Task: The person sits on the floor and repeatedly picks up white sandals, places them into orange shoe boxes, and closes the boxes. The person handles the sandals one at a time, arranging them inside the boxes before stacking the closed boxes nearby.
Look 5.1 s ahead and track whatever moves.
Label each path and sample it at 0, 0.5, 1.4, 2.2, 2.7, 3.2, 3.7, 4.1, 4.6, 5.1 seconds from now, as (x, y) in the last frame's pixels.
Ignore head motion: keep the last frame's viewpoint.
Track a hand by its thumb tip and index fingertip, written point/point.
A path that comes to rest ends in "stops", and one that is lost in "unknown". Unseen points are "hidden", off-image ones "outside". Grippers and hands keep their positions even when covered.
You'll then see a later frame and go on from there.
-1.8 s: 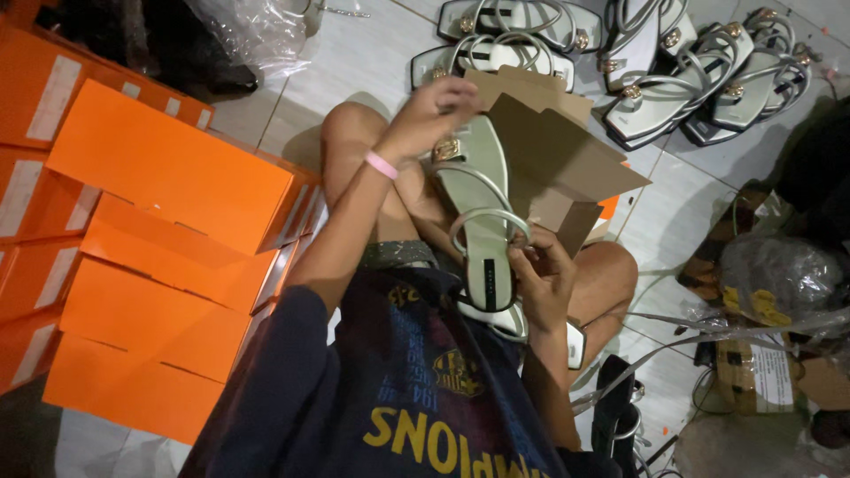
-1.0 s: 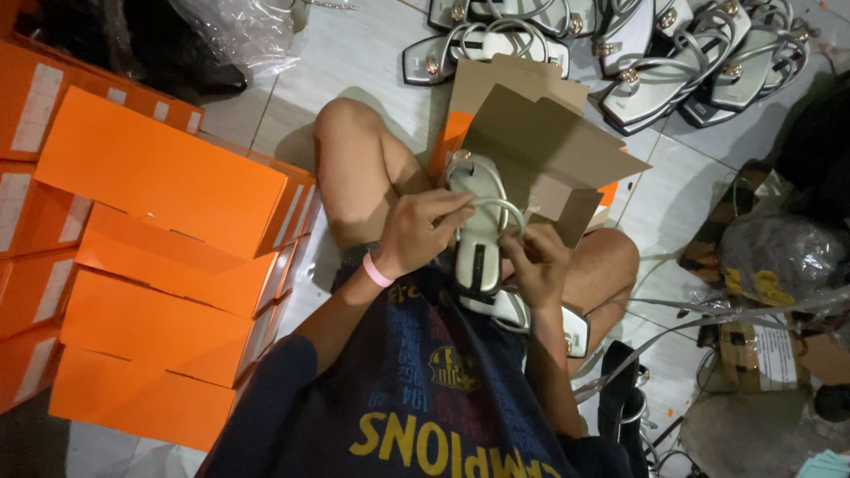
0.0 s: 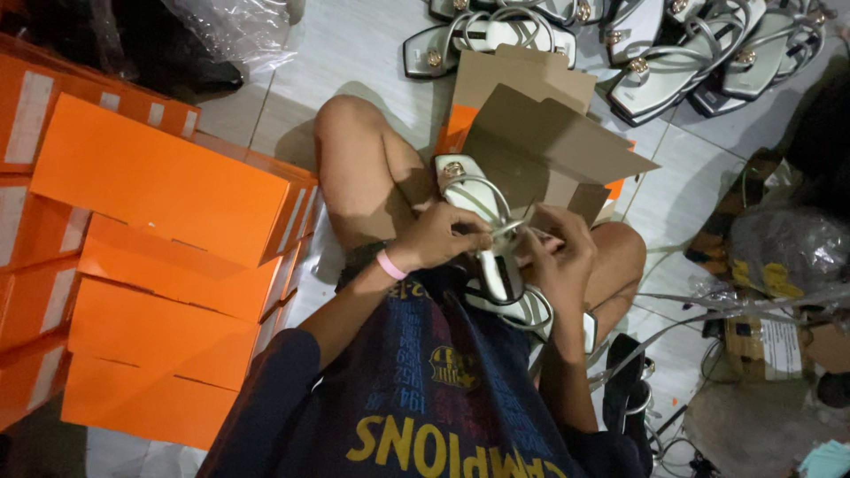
white strappy sandal with gold ornament: (478, 226) (470, 235) (444, 236) (466, 201) (490, 222) (486, 216) (438, 261) (455, 229) (454, 233) (457, 246)
left hand: (491, 242)/(491, 239) (490, 270)/(489, 264) (468, 272)/(465, 267) (456, 262)/(458, 261) (468, 298)/(456, 278) (453, 276)/(451, 270) (462, 288)/(461, 283) (460, 279)/(461, 278) (460, 264)/(463, 264) (475, 270)/(474, 268)
right hand: (530, 236)/(542, 216) (503, 263)/(490, 254) (506, 262)/(485, 263) (487, 282)/(478, 281) (486, 298)/(475, 304) (479, 288)/(481, 291) (478, 293)/(477, 293) (474, 292)/(470, 288) (472, 292)/(469, 289) (483, 285)/(474, 281)

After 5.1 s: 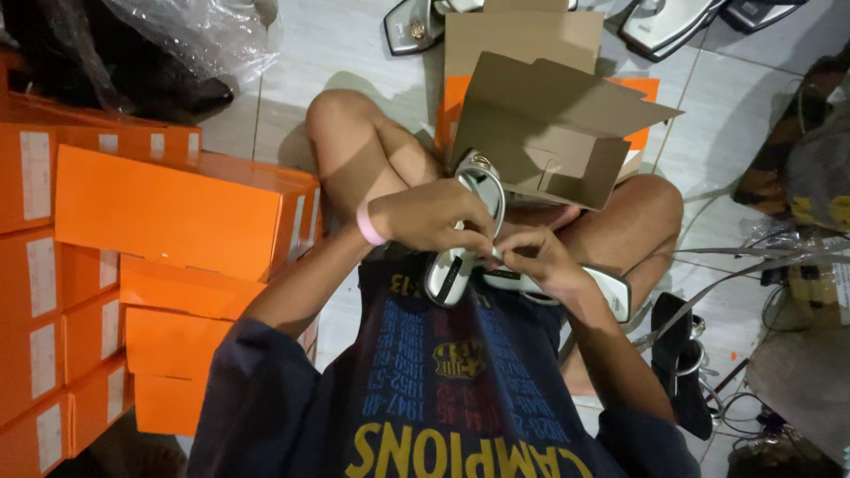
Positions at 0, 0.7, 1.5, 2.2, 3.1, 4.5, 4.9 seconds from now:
white strappy sandal with gold ornament: (467, 226) (469, 221) (472, 232) (468, 223) (468, 229) (486, 229) (487, 224)
left hand: (485, 251)/(485, 248) (475, 233)/(480, 234) (473, 264)/(470, 255) (472, 267)/(467, 253) (468, 260)/(457, 248) (474, 246)/(481, 251) (481, 252)/(486, 244)
right hand: (503, 261)/(493, 258) (500, 257)/(494, 252) (490, 262)/(487, 257) (490, 261)/(483, 251) (484, 265)/(482, 258) (543, 230)/(524, 221) (504, 255)/(502, 253)

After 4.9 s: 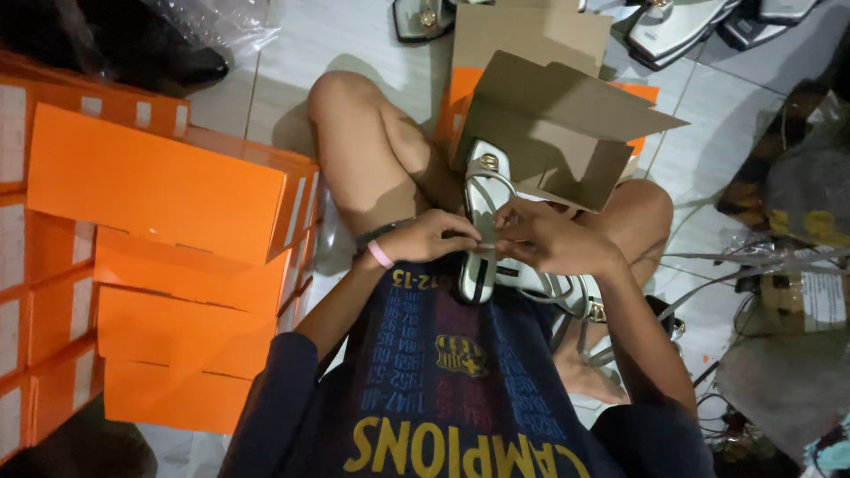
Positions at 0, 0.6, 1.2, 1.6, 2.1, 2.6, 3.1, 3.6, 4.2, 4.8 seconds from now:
white strappy sandal with gold ornament: (483, 220) (479, 222) (474, 231) (479, 228) (484, 240) (496, 245) (497, 242) (498, 249) (508, 244) (543, 246)
left hand: (475, 248)/(480, 241) (488, 271)/(482, 261) (510, 258)/(516, 248) (492, 266)/(485, 254) (486, 267)/(487, 261) (498, 272)/(492, 258) (515, 272)/(509, 263) (516, 287)/(507, 271) (489, 262)/(482, 241) (489, 258)/(485, 247)
right hand: (500, 253)/(498, 250) (502, 274)/(502, 276) (516, 275)/(510, 262) (516, 284)/(514, 275) (507, 286)/(509, 277) (501, 287)/(506, 278) (503, 290)/(492, 283) (510, 274)/(501, 277) (497, 286)/(496, 272) (522, 300)/(516, 278)

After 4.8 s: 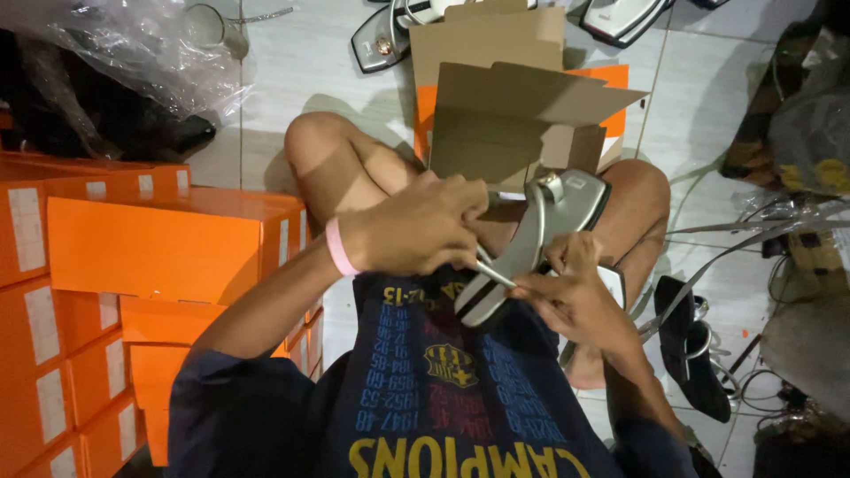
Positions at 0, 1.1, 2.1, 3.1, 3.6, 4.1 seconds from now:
white strappy sandal with gold ornament: (529, 246) (493, 260) (496, 223) (447, 234) (450, 225) (472, 241)
left hand: (471, 267)/(467, 257) (493, 288)/(482, 285) (493, 275)/(489, 268) (443, 247)/(442, 244) (432, 264)/(436, 256) (489, 263)/(476, 254)
right hand: (521, 301)/(511, 281) (556, 299)/(550, 304) (509, 284)/(497, 265) (521, 247)/(509, 249) (522, 287)/(515, 293) (497, 268)/(492, 269)

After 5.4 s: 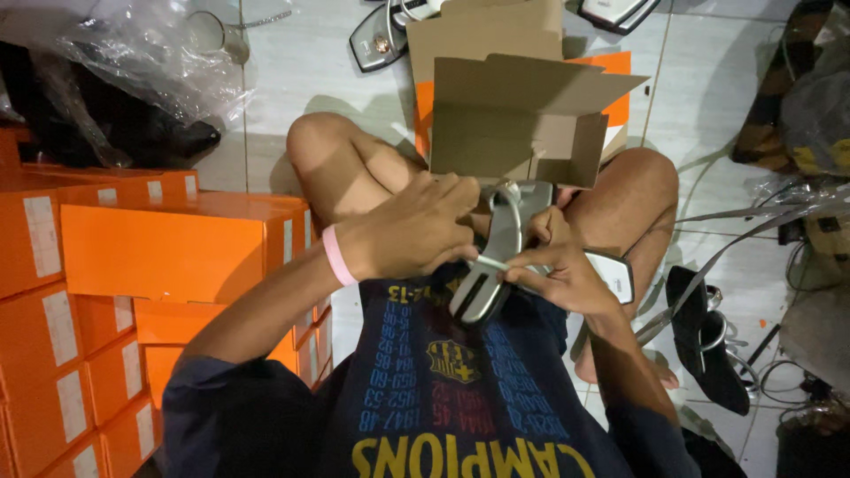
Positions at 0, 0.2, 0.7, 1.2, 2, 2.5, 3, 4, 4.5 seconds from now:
white strappy sandal with gold ornament: (502, 247) (498, 249) (525, 253) (516, 244) (472, 229) (463, 206) (511, 146) (502, 149) (502, 149)
left hand: (471, 262)/(454, 248) (497, 289)/(490, 260) (475, 271)/(466, 260) (498, 274)/(494, 262) (481, 268)/(479, 269) (463, 223)/(462, 217) (485, 197)/(477, 174) outside outside
right hand: (509, 283)/(506, 265) (501, 280)/(492, 263) (521, 289)/(517, 276) (528, 282)/(530, 273) (553, 288)/(553, 295) (607, 200)/(596, 178) (561, 188)/(551, 177) (571, 162)/(582, 125) (623, 211)/(622, 202)

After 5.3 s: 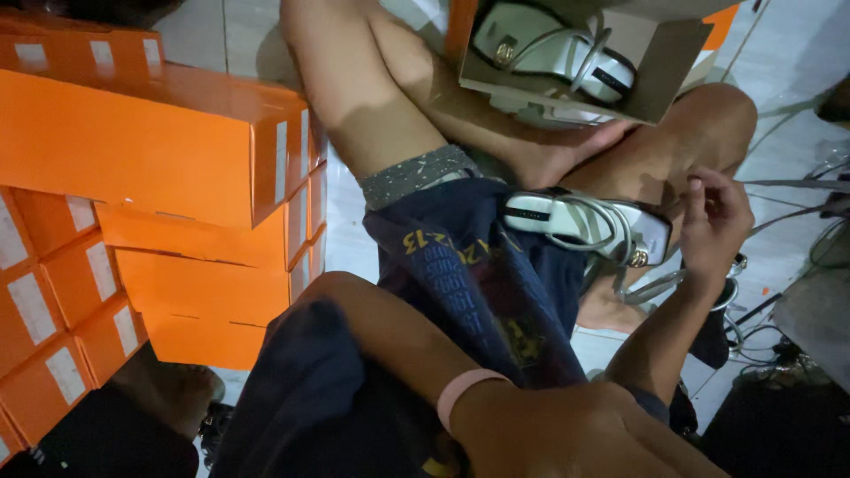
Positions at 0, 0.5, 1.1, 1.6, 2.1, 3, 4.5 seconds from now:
white strappy sandal with gold ornament: (587, 226) (587, 226) (596, 213) (583, 166) (584, 167) (584, 165) (534, 151)
left hand: outside (588, 415)/(609, 400) (567, 191)/(582, 171) (533, 164)/(539, 146) (530, 172)/(545, 160) (534, 192)/(546, 188) (495, 203)/(497, 199)
right hand: (696, 181)/(695, 177) (688, 207)/(689, 200) (653, 206)/(654, 190) (620, 177)/(623, 166) (564, 208)/(561, 195) (563, 230)/(557, 205) (550, 232)/(542, 232)

